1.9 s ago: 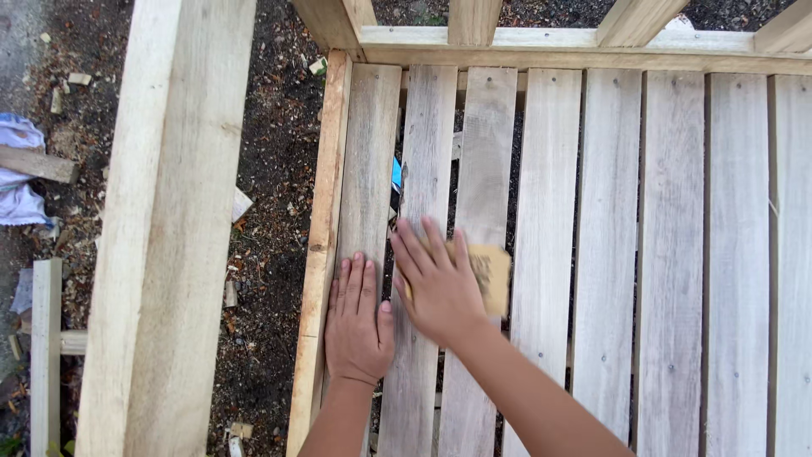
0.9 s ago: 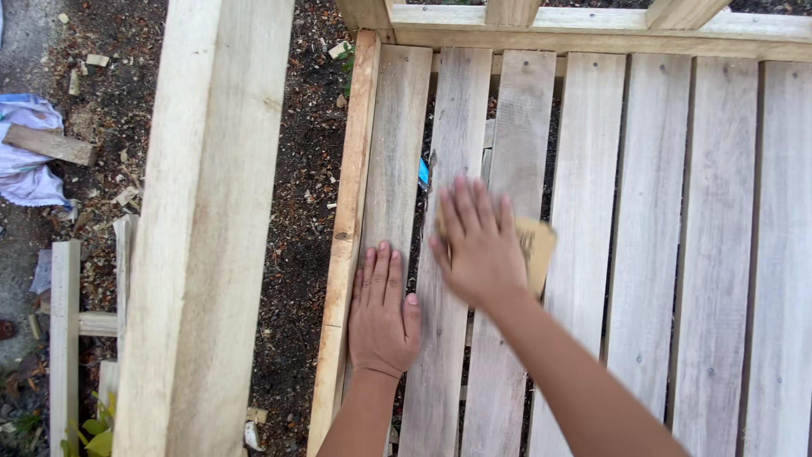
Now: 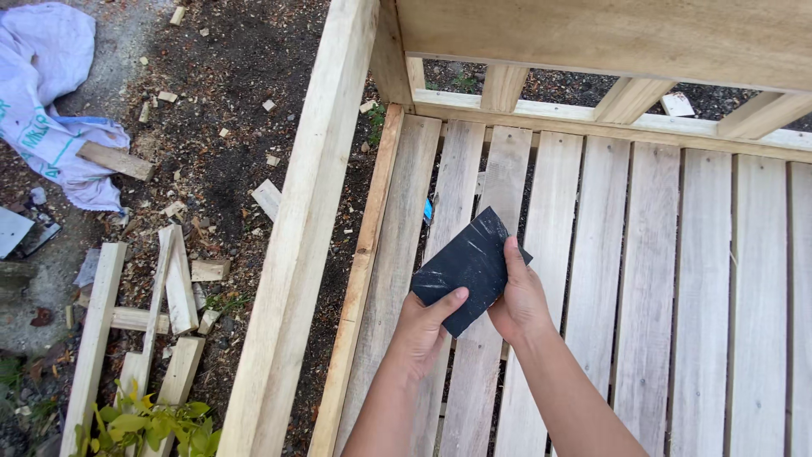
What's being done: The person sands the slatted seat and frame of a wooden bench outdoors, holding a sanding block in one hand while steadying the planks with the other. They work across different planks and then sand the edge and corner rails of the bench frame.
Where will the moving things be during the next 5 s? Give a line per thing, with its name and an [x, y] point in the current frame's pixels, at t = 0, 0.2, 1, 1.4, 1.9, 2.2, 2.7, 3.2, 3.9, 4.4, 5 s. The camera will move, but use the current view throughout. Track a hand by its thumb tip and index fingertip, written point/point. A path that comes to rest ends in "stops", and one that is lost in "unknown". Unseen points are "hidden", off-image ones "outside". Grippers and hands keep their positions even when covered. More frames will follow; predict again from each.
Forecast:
folded tan and black sandpaper: [471, 270] [409, 255] [402, 254] [397, 283] [410, 209] [392, 289] [402, 228] [415, 149] [415, 145] [409, 164] [412, 148]
left hand: [463, 291]/[459, 272] [410, 296]/[414, 256] [397, 290]/[413, 246] [422, 313]/[416, 277] [433, 245]/[426, 209] [418, 321]/[411, 282] [427, 262]/[421, 224] [442, 184]/[431, 149] [444, 173]/[429, 137] [441, 187]/[423, 149] [443, 172]/[424, 135]
right hand: [522, 237]/[491, 238] [521, 236]/[517, 224] [474, 265]/[495, 233] [474, 264]/[495, 233] [465, 269]/[491, 234] [466, 256]/[491, 227] [464, 252]/[487, 217] [464, 256]/[487, 222] stops

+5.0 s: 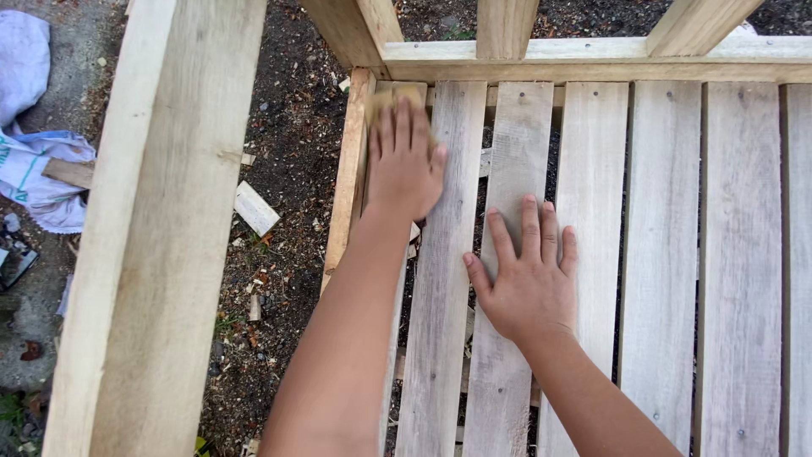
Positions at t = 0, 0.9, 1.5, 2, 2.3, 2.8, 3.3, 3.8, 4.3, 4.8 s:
folded tan and black sandpaper: [400, 123] [396, 168] [398, 137] [400, 114] [384, 232] [399, 114] [392, 170] [381, 278] [399, 119] [389, 183]
left hand: [442, 149]/[414, 105] [435, 194]/[417, 151] [440, 165]/[421, 128] [441, 140]/[424, 102] [422, 260]/[406, 216] [437, 140]/[416, 99] [431, 194]/[412, 148] [418, 308]/[405, 261] [437, 149]/[421, 108] [426, 209]/[413, 166]
right hand: [470, 257]/[495, 212] [468, 253]/[495, 207] [470, 253]/[499, 203] stops

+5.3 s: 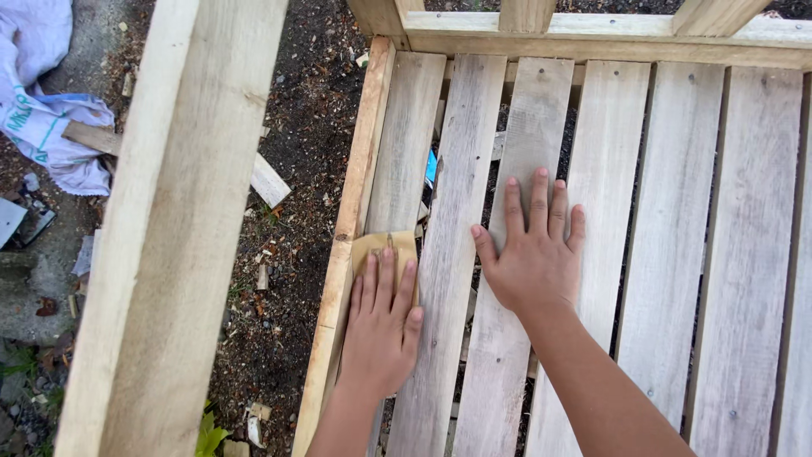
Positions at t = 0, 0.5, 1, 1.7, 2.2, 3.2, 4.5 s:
folded tan and black sandpaper: [383, 272] [411, 133] [407, 149] [397, 190] [389, 243] [402, 224] [441, 285]
left hand: [417, 297]/[409, 250] [446, 164]/[435, 120] [442, 178]/[432, 132] [436, 218]/[418, 169] [428, 276]/[413, 225] [441, 255]/[426, 206] [478, 319]/[466, 265]

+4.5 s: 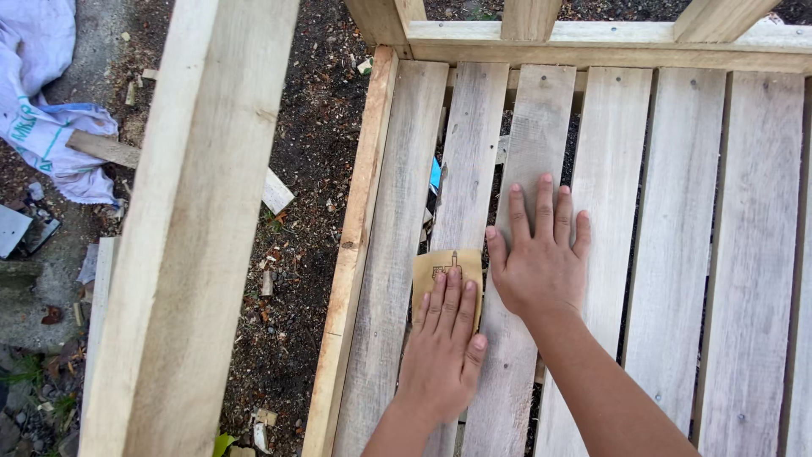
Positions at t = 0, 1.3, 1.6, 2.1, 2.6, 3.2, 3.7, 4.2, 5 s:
folded tan and black sandpaper: [445, 291] [468, 152] [455, 258] [439, 139] [349, 223] [351, 218] [379, 144] [355, 229] [368, 186]
left hand: [483, 324]/[470, 270] [506, 184]/[496, 139] [487, 295]/[480, 246] [452, 186]/[439, 133] [389, 259]/[369, 217] [407, 254]/[373, 212] [383, 104]/[359, 91] [386, 210]/[356, 174] [385, 178]/[350, 145]
right hand: [492, 229]/[517, 184] [517, 232]/[538, 190] [514, 233]/[536, 191] [516, 231]/[535, 189] stops

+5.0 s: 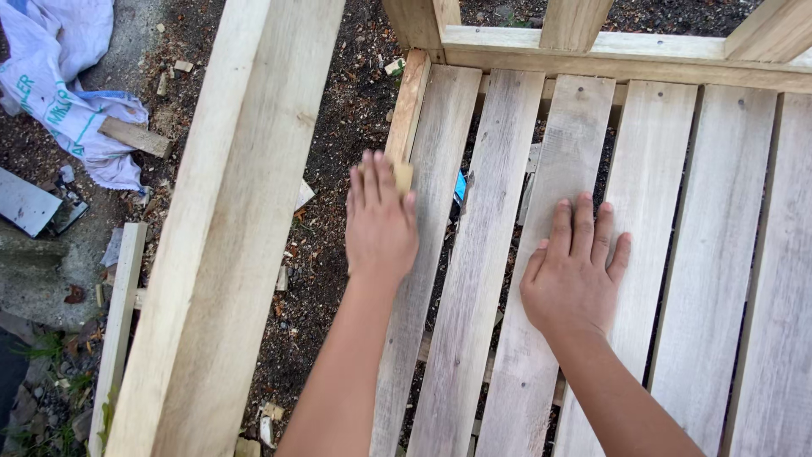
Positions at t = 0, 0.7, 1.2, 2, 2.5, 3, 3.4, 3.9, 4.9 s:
folded tan and black sandpaper: [392, 193] [397, 203] [395, 193] [385, 245] [415, 110] [381, 256] [414, 117] [393, 221] [408, 107]
left hand: [410, 186]/[377, 151] [419, 203]/[388, 164] [440, 194]/[410, 149] [424, 243]/[390, 196] [455, 110]/[420, 60] [423, 258]/[385, 212] [453, 122]/[417, 72] [413, 224]/[387, 182] [419, 102]/[393, 108]

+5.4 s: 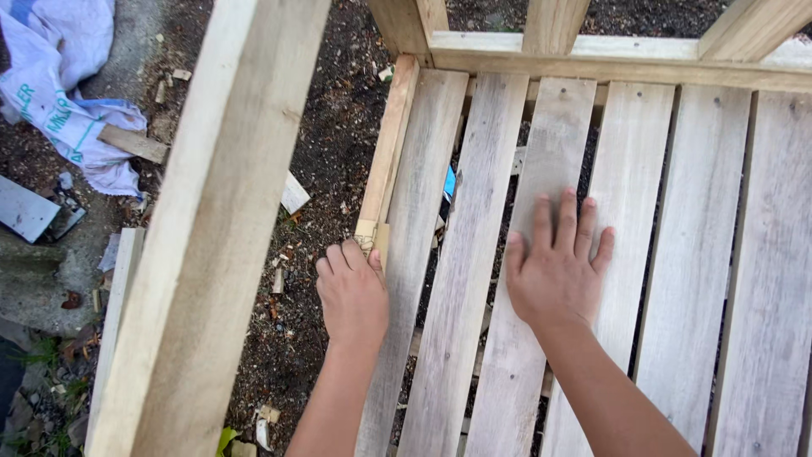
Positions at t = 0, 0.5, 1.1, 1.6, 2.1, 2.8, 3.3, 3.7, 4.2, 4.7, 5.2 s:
folded tan and black sandpaper: [368, 250] [401, 90] [374, 225] [398, 124] [386, 174] [368, 249] [402, 85] [364, 273] [404, 88] [365, 259] [405, 95]
left hand: [377, 244]/[356, 245] [412, 90]/[388, 92] [382, 224]/[361, 232] [406, 128]/[383, 128] [395, 170]/[373, 177] [375, 255]/[349, 243] [413, 91]/[388, 83] [372, 280]/[345, 269] [413, 95]/[389, 93] [375, 261]/[339, 235] [412, 103]/[380, 70]

